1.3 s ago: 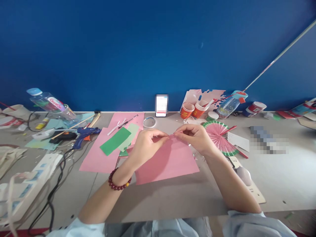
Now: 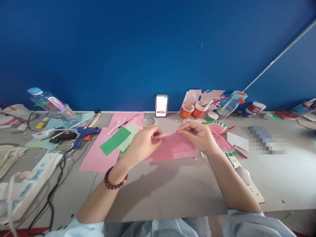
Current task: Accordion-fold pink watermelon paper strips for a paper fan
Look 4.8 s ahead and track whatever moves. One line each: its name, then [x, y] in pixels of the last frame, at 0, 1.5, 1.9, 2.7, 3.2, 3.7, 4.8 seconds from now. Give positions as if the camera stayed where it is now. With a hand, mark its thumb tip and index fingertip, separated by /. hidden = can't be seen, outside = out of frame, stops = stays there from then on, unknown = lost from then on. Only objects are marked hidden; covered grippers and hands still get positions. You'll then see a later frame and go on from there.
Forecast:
creased pink paper sheet: [171, 147] [170, 145] [170, 142] [168, 153] [165, 157] [163, 156] [162, 155]
left hand: [161, 139]/[158, 140] [143, 126]/[146, 126] [153, 131]/[153, 122] [164, 136]/[167, 137] [165, 137]/[166, 141] [165, 140]/[167, 144] [160, 135]/[162, 137]
right hand: [178, 131]/[178, 132] [190, 120]/[190, 121] [186, 122]/[186, 123] [178, 131]/[177, 132] [175, 133]/[174, 135] [170, 138]/[169, 139] [176, 132]/[173, 133]

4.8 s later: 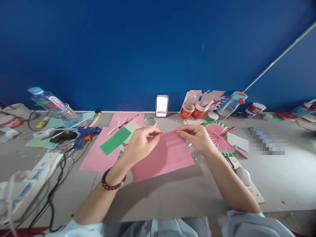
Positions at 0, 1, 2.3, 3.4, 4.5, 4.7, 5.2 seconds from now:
right hand: [177, 132]/[174, 133] [175, 132]/[172, 131] [173, 135]/[170, 139] [172, 136]/[169, 136] [176, 133]/[172, 138] [176, 132]/[172, 135] [181, 131]/[176, 135]

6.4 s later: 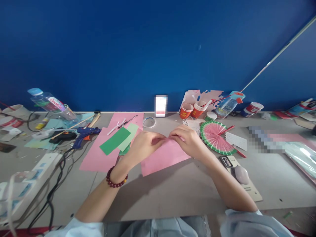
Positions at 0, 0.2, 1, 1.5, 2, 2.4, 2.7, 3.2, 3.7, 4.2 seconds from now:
left hand: [166, 140]/[168, 142] [163, 138]/[167, 135] [156, 136]/[158, 139] [156, 138]/[159, 141] [161, 139]/[164, 143] [161, 138]/[160, 141] [160, 139]/[157, 141] [157, 137]/[157, 135] [155, 134]/[156, 132] [155, 134]/[155, 131]
right hand: [173, 135]/[169, 140] [173, 134]/[170, 139] [175, 132]/[173, 137] [174, 133]/[172, 138] [167, 137]/[165, 142] [165, 137]/[164, 141] [163, 139]/[161, 141] [164, 138]/[161, 139] stops

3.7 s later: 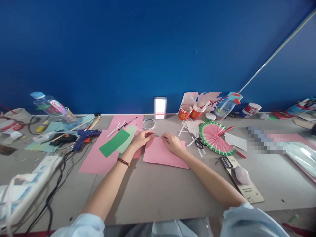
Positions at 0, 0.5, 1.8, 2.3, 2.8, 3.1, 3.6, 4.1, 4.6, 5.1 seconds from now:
left hand: [155, 136]/[155, 133] [154, 136]/[154, 133] [154, 136]/[155, 134] [154, 136]/[155, 134] [154, 136]/[155, 134] [154, 136]/[155, 134] [157, 139]/[157, 135] [158, 137]/[160, 138] [160, 137]/[159, 137] [159, 136]/[158, 136]

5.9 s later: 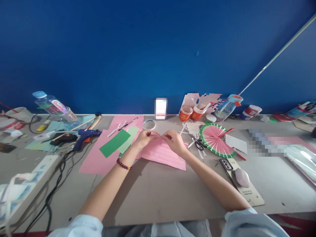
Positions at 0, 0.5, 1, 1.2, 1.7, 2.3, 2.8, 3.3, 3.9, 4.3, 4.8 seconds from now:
creased pink paper sheet: [164, 151] [163, 152] [162, 154] [162, 154] [161, 154] [162, 156] [164, 163] stops
left hand: [161, 137]/[160, 137] [159, 134]/[159, 134] [157, 133]/[157, 133] [157, 133]/[156, 133] [157, 133]/[156, 135] [156, 131]/[153, 136] [159, 135]/[155, 139] [160, 136]/[158, 138] [157, 138]/[155, 140] [161, 137]/[160, 138] [158, 136]/[157, 140]

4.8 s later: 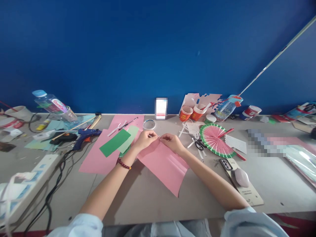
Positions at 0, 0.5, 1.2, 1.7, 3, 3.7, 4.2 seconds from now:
creased pink paper sheet: [164, 164] [165, 161] [162, 158] [161, 161] [161, 163] [160, 162] [159, 154]
left hand: [158, 136]/[157, 139] [160, 133]/[155, 141] [156, 132]/[156, 134] [155, 135]/[157, 132] [154, 134]/[158, 133] [155, 138]/[154, 140] [150, 136]/[149, 138]
right hand: [161, 139]/[160, 141] [162, 138]/[161, 141] [162, 139]/[161, 141] [162, 140]/[160, 143] [160, 142]/[159, 145] [160, 141]/[158, 144] [170, 141]/[167, 143]

